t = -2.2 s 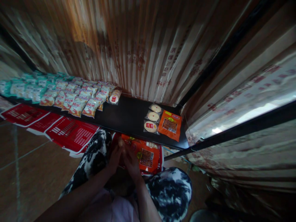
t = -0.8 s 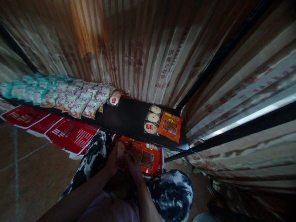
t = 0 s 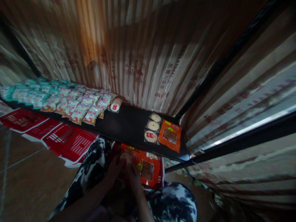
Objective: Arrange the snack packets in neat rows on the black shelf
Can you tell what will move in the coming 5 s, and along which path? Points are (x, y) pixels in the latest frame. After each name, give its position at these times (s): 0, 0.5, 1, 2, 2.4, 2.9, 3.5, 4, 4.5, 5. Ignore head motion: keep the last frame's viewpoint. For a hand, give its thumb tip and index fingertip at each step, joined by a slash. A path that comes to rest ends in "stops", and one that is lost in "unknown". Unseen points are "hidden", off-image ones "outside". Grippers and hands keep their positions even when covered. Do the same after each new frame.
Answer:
round pastry in clear wrapper with red label: (126, 158) (123, 158) (121, 145) (118, 121) (117, 115) (115, 111) (114, 108) stops
left hand: (125, 159)/(122, 156) (120, 156)/(119, 153) (118, 143)/(119, 141) (114, 118)/(116, 118) (113, 114)/(114, 113) (111, 113)/(111, 110) (112, 112)/(113, 110) stops
right hand: (128, 163)/(125, 159) (127, 161)/(128, 155) (126, 148)/(126, 145) (122, 123)/(122, 125) (120, 118)/(120, 118) (119, 113)/(119, 113) (118, 111)/(120, 109) stops

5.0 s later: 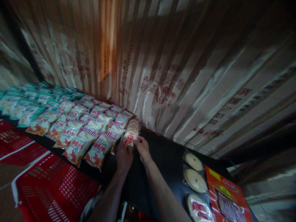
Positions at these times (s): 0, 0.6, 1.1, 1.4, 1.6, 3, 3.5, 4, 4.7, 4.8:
left hand: (128, 147)/(130, 140) (129, 147)/(131, 139) (129, 148)/(130, 140) (130, 148)/(133, 140) (130, 148)/(133, 140) (146, 169)/(152, 163) outside outside outside outside
right hand: (134, 140)/(135, 137) (135, 139)/(136, 137) (135, 138)/(136, 136) (135, 140)/(137, 137) (135, 141)/(136, 137) (150, 175)/(145, 168) outside outside outside outside

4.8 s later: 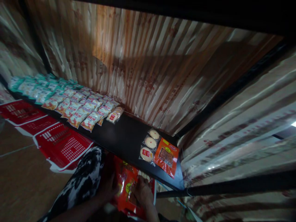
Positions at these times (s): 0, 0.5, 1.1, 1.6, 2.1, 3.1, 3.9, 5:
orange snack packet: (129, 190) (129, 190) (127, 190) (128, 188) (130, 191) (129, 190) (133, 187) (135, 186)
left hand: (118, 187)/(114, 172) (120, 176)/(116, 166) (118, 174)/(114, 169) (119, 172)/(118, 171) (120, 174)/(120, 171) (118, 174)/(118, 173) (126, 179)/(125, 171) (124, 176)/(127, 169)
right hand: (135, 188)/(137, 177) (134, 186)/(137, 177) (134, 186)/(137, 177) (135, 186)/(137, 177) (134, 186)/(137, 179) (137, 178)/(138, 182) (147, 178)/(144, 183) (133, 176)/(137, 170)

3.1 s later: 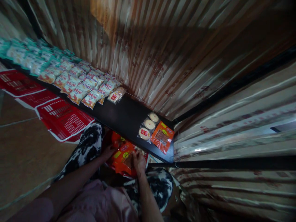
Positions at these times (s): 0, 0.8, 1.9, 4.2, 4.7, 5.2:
orange snack packet: (127, 160) (131, 158) (133, 157) stops
left hand: (118, 147)/(118, 146) (125, 151)/(125, 146) (124, 149)/(127, 144) unknown
right hand: (135, 152)/(135, 155) (143, 152)/(140, 156) (131, 149)/(135, 146) unknown

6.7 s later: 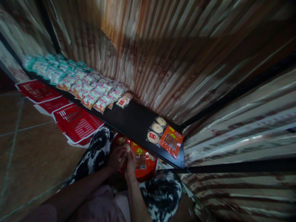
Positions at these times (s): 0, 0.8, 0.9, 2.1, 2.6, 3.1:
round pastry in clear wrapper with red label: (127, 149) (126, 150) (126, 150) (120, 149) (124, 143) (132, 131)
right hand: (128, 153)/(129, 149) (129, 154)/(129, 150) (129, 154)/(129, 150) (125, 154)/(124, 152) (128, 150)/(126, 147) (130, 136)/(130, 134)

